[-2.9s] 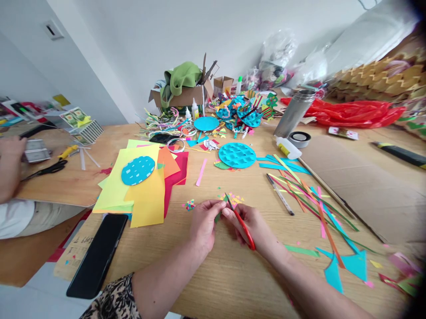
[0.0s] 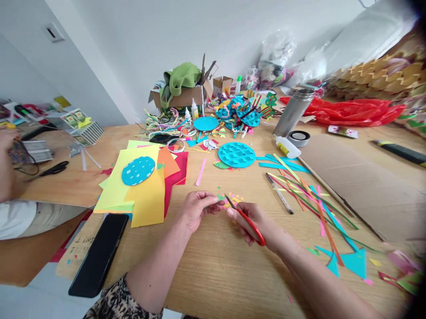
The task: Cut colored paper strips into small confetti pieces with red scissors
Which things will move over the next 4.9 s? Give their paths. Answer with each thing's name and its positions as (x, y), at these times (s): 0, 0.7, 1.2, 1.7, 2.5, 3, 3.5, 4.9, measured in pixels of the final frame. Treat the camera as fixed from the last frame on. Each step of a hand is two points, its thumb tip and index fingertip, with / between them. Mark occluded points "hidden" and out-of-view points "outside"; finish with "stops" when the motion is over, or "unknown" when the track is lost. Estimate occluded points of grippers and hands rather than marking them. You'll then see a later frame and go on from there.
small green paper strip: (220, 199) (221, 204) (220, 207) (219, 208) (216, 208) (220, 203) (221, 206) (220, 199)
right hand: (223, 213)/(239, 222) (220, 210)/(233, 221) (220, 212)/(232, 223) (219, 211)/(233, 222) (223, 209)/(236, 220) (223, 219)/(238, 226) (223, 222)/(238, 227) (224, 215)/(241, 220)

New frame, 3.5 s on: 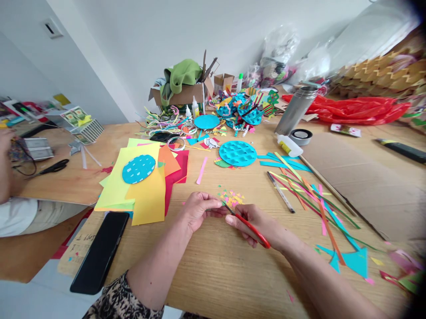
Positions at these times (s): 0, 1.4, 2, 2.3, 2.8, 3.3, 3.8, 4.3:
left hand: (226, 204)/(224, 204) (223, 199)/(220, 200) (225, 200)/(223, 201) (226, 201)/(225, 203) (226, 201)/(225, 203) (226, 201)/(225, 203) (227, 201)/(226, 202) (222, 196)/(221, 198)
right hand: (224, 221)/(239, 225) (225, 213)/(242, 219) (221, 211)/(234, 220) (220, 211)/(234, 220) (221, 209)/(235, 220) (219, 210)/(235, 220) (220, 209)/(235, 219) (223, 210)/(239, 218)

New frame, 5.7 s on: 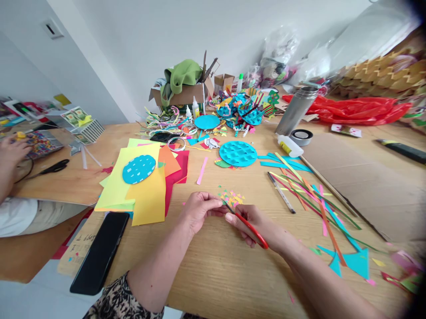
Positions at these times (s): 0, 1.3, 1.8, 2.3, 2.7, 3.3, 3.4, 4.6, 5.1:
right hand: (223, 218)/(238, 224) (223, 211)/(236, 220) (222, 209)/(234, 220) (222, 208)/(234, 220) (222, 209)/(235, 220) (221, 208)/(234, 220) (221, 208)/(234, 220) (225, 209)/(239, 218) (223, 218)/(239, 224)

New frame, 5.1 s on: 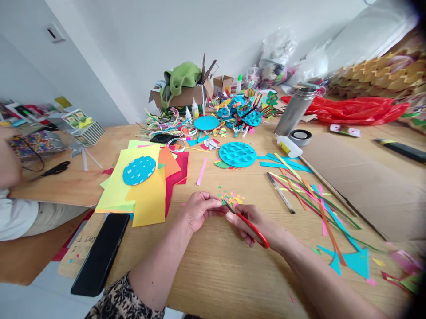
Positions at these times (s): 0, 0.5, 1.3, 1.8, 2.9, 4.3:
right hand: (223, 218)/(238, 224) (222, 219)/(238, 225) (221, 221)/(240, 224) (221, 219)/(242, 221) (221, 208)/(233, 220) (221, 207)/(234, 218)

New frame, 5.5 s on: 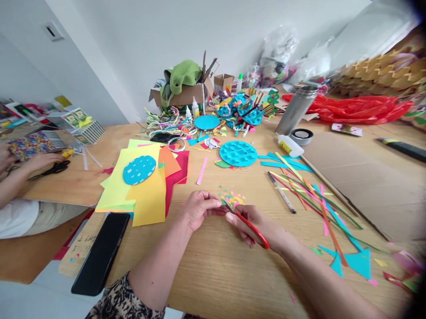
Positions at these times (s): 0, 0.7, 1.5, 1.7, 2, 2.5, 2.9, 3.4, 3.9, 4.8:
right hand: (223, 218)/(238, 224) (223, 220)/(240, 224) (222, 217)/(242, 222) (226, 208)/(240, 219) (223, 208)/(236, 219) (221, 210)/(234, 220) (221, 209)/(235, 220) (221, 208)/(235, 221) (222, 207)/(236, 219) (224, 210)/(239, 221)

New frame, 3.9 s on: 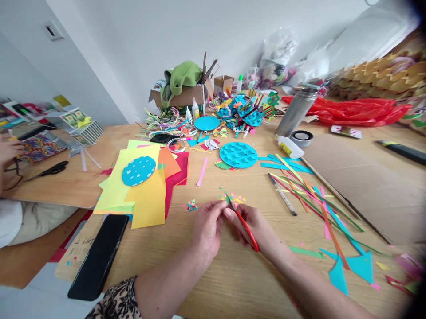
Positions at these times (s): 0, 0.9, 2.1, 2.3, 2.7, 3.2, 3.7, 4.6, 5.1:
right hand: (222, 209)/(237, 222) (225, 213)/(240, 224) (223, 222)/(238, 229) (222, 222)/(238, 229) (221, 223)/(240, 227) (223, 220)/(241, 225) (223, 216)/(241, 223) (221, 211)/(236, 223) (221, 213)/(237, 223)

